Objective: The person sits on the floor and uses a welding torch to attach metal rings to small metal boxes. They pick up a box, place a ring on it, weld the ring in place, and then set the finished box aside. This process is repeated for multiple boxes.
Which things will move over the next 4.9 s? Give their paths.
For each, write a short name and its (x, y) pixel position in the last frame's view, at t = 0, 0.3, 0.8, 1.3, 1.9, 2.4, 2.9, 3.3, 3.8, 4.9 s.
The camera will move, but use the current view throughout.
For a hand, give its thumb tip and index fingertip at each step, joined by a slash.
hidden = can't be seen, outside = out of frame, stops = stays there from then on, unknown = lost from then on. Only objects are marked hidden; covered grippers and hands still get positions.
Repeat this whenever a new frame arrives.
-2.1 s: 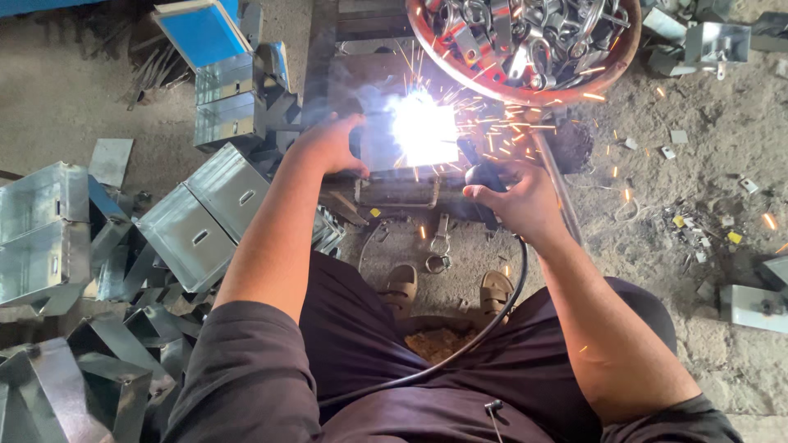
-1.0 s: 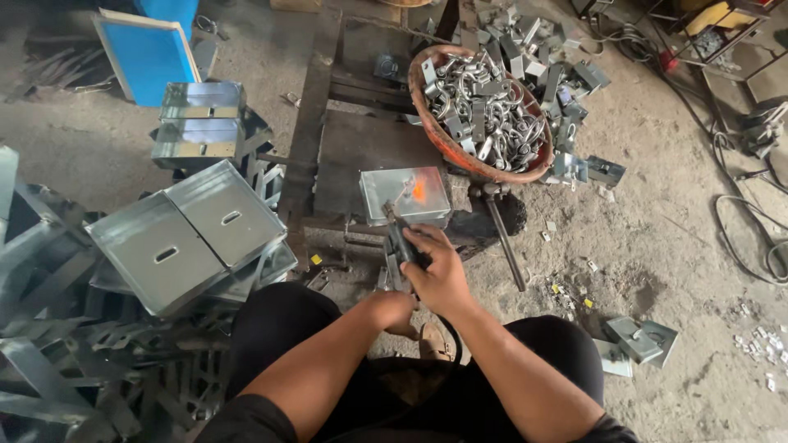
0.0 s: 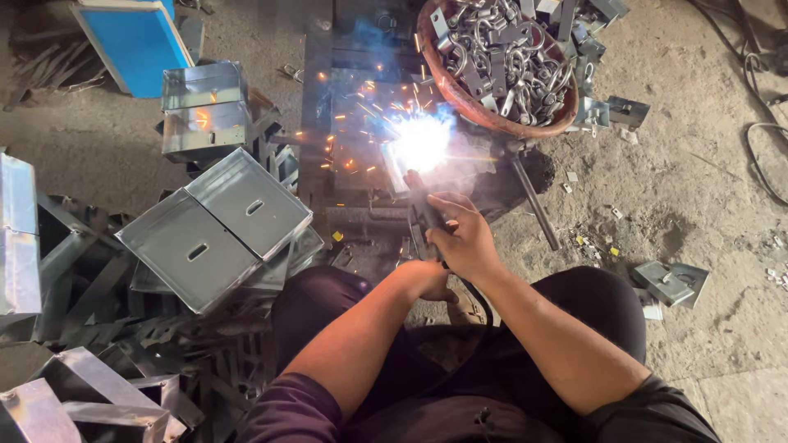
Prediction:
black welding electrode holder: (425, 215) (427, 212) (430, 209) (537, 233) (671, 263) (598, 350) (599, 338) (630, 342) stops
shallow slotted metal box: (426, 164) (426, 164) (426, 164) (426, 164) (426, 164) (411, 151) (567, 226) (615, 256) stops
shallow slotted metal box: (251, 204) (251, 204) (251, 204) (251, 204) (251, 204) hidden hidden hidden (230, 207) (414, 179)
left hand: (455, 304)/(460, 268) (455, 303)/(461, 269) (457, 304)/(456, 274) (455, 305)/(455, 269) (447, 204)/(433, 175) (434, 189)/(436, 115) (715, 279)/(767, 213) (459, 206)/(454, 178) (225, 236)/(176, 225) (364, 151)/(370, 153)
right hand: (432, 233)/(429, 198) (434, 232)/(431, 197) (438, 231)/(436, 196) (433, 226)/(439, 187) (717, 264)/(662, 253) (603, 355)/(570, 358) (613, 340)/(604, 365) (684, 321)/(661, 335) (463, 221)/(468, 225) (467, 215)/(464, 211)

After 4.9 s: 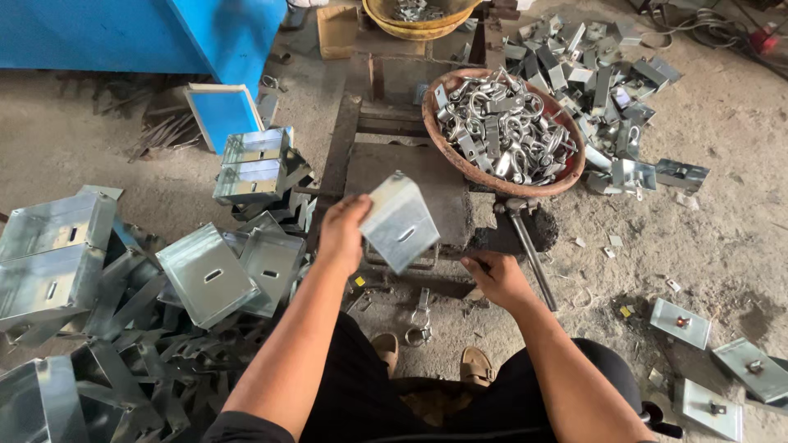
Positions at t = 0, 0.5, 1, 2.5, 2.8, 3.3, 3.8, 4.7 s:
shallow slotted metal box: (399, 223) (409, 235) stops
metal ring with flat tab: hidden hidden hidden (446, 163) (439, 233) (434, 243) (414, 221) (413, 218)
metal-handled hammer: (528, 246) (528, 246) (528, 246) (528, 246) (528, 246) (528, 246) (518, 232) (519, 200)
left hand: (366, 198)/(373, 200) (382, 233)/(378, 210) (373, 244)/(385, 246) (452, 166)/(453, 158) (441, 224)/(442, 232) (418, 211)/(422, 230) (416, 205)/(417, 209) (414, 194)/(416, 193)
right hand: (465, 260)/(466, 256) (461, 261)/(464, 256) (473, 302)/(452, 318) (480, 230)/(510, 198) (467, 259)/(464, 254) (465, 267)/(460, 267) (502, 247)/(522, 232) (522, 244)/(533, 223)

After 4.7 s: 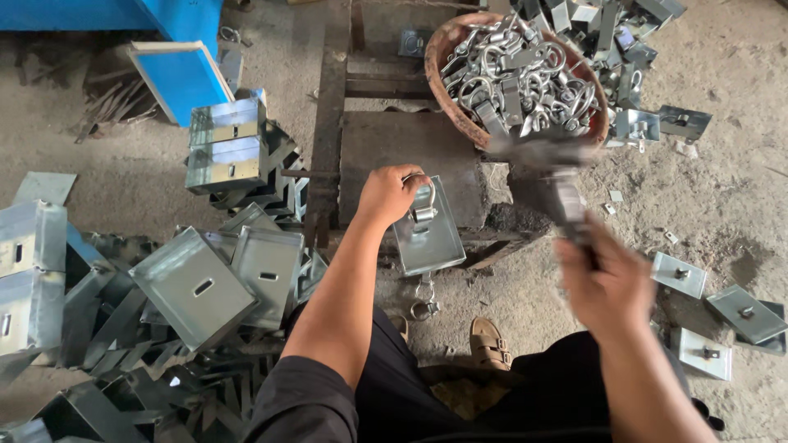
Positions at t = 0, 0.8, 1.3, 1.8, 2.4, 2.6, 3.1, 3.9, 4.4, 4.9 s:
black welding electrode holder: (708, 416) (708, 416) (708, 416) (708, 416) (708, 416) (708, 416) (672, 398) (580, 230) (550, 228) (546, 228)
shallow slotted metal box: (427, 229) (427, 229) (427, 229) (418, 261) (420, 207) (425, 204) (435, 198) (429, 193) (425, 198) (423, 199)
metal ring with flat tab: (422, 204) (415, 209) (417, 212) (407, 243) hidden hidden hidden hidden hidden hidden
metal-handled hammer: (560, 191) (618, 278) (512, 233) (548, 231) (602, 207) stops
left hand: (422, 178)/(424, 176) (421, 186)/(407, 177) (416, 195)/(403, 183) (400, 221)/(399, 204) (419, 257)/(414, 241) (418, 206)/(413, 190) (429, 186)/(421, 180) (411, 177)/(414, 173) (417, 189)/(414, 186) (416, 179)/(404, 180)
right hand: (561, 239)/(570, 213) (562, 273)/(563, 257) (520, 255)/(523, 236) (537, 247)/(539, 221) (554, 240)/(558, 223) (638, 282)/(651, 260) (652, 368)/(659, 349) (556, 212)/(538, 193) (527, 224)/(524, 204) (523, 230)/(520, 209)

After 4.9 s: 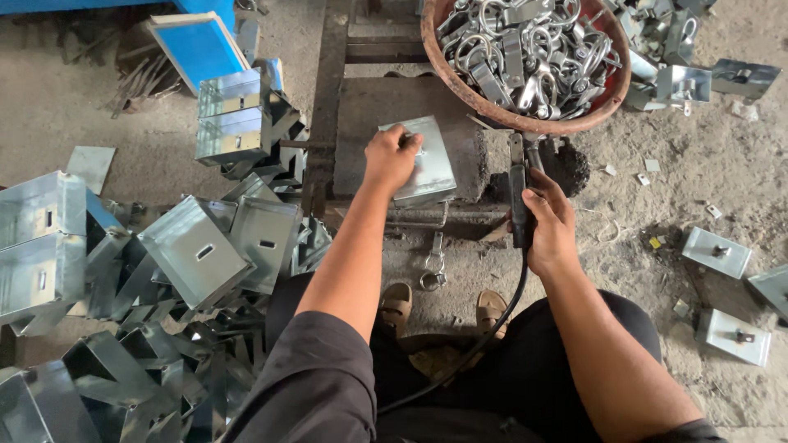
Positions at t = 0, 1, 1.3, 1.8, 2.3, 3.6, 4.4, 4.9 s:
black welding electrode holder: (521, 194) (515, 211) (512, 205) (509, 200) (500, 195) stops
left hand: (420, 138)/(409, 139) (411, 143)/(406, 140) (408, 141)/(408, 136) (410, 138)/(410, 133) (410, 138)/(411, 129) (412, 138)/(411, 134) (415, 137)/(411, 132) (416, 137)/(396, 119)
right hand: (527, 195)/(529, 172) (504, 198)/(510, 174) (500, 196)/(508, 174) (492, 202)/(502, 180) (483, 207)/(493, 184) (472, 218)/(488, 188) (480, 212)/(491, 187) (477, 213)/(490, 187)

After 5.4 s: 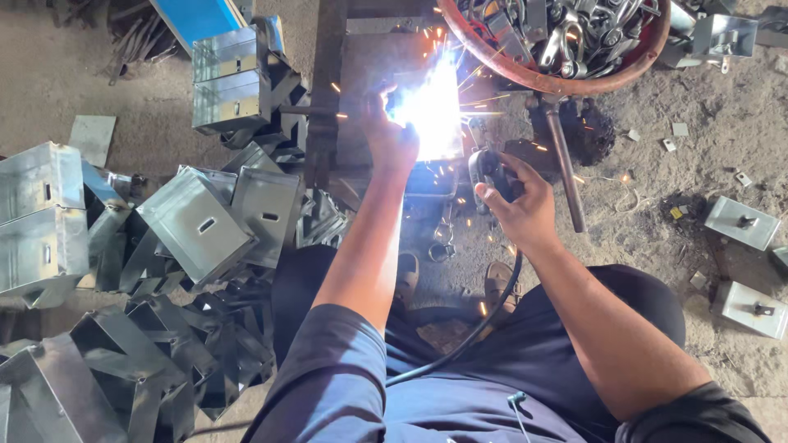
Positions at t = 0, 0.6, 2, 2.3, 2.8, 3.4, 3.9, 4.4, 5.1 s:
black welding electrode holder: (491, 175) (609, 195) (730, 321) (726, 309) (568, 144) (501, 157) (499, 161) (501, 160) (503, 155)
shallow slotted metal box: (426, 117) (431, 126) (429, 138) (444, 105) (432, 132) (427, 131) (432, 129) (434, 129) (433, 122)
metal ring with flat tab: hidden hidden (430, 150) (411, 89) (433, 123) (431, 123) hidden hidden hidden
left hand: (402, 113)/(391, 85) (415, 110)/(392, 94) (389, 179)/(463, 175) (421, 140)/(397, 113) (382, 169)/(380, 96) (387, 169)/(378, 99) (389, 168)/(382, 100) (392, 166)/(386, 95) (391, 161)/(384, 86)
right hand: (479, 187)/(494, 156) (641, 181)/(613, 163) (770, 325)/(672, 313) (785, 297)/(739, 280) (563, 176)/(579, 146) (486, 188)/(518, 148) (486, 187)/(512, 148) (487, 188)/(514, 150) (488, 182)/(510, 144)

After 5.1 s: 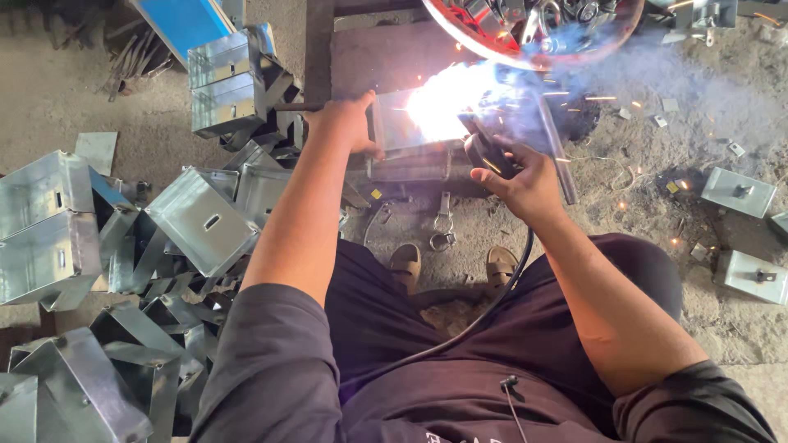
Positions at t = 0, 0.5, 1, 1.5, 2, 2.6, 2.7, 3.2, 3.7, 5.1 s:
black welding electrode holder: (488, 150) (533, 168) (411, 201) (417, 182) (417, 183) (418, 184) (419, 185) (422, 182) (429, 186) (696, 326)
shallow slotted metal box: (420, 122) (434, 132) (434, 132) (434, 132) (434, 132) (434, 132) (434, 132) (434, 132) hidden (531, 179)
left hand: (381, 163)/(370, 92) (472, 240)/(456, 211) (465, 232)/(473, 204) (488, 254)/(492, 220) (487, 247)/(497, 222) (491, 249)/(500, 227) (489, 249)/(499, 225) (486, 252)/(495, 228) (481, 263)/(481, 228) (522, 192)/(575, 136)
right hand: (475, 176)/(494, 140) (544, 188)/(542, 138) (420, 232)/(409, 199) (418, 218)/(415, 185) (419, 219)/(416, 186) (424, 221)/(419, 189) (425, 219)/(421, 186) (431, 218)/(426, 186) (438, 202)/(434, 172) (728, 331)/(699, 355)

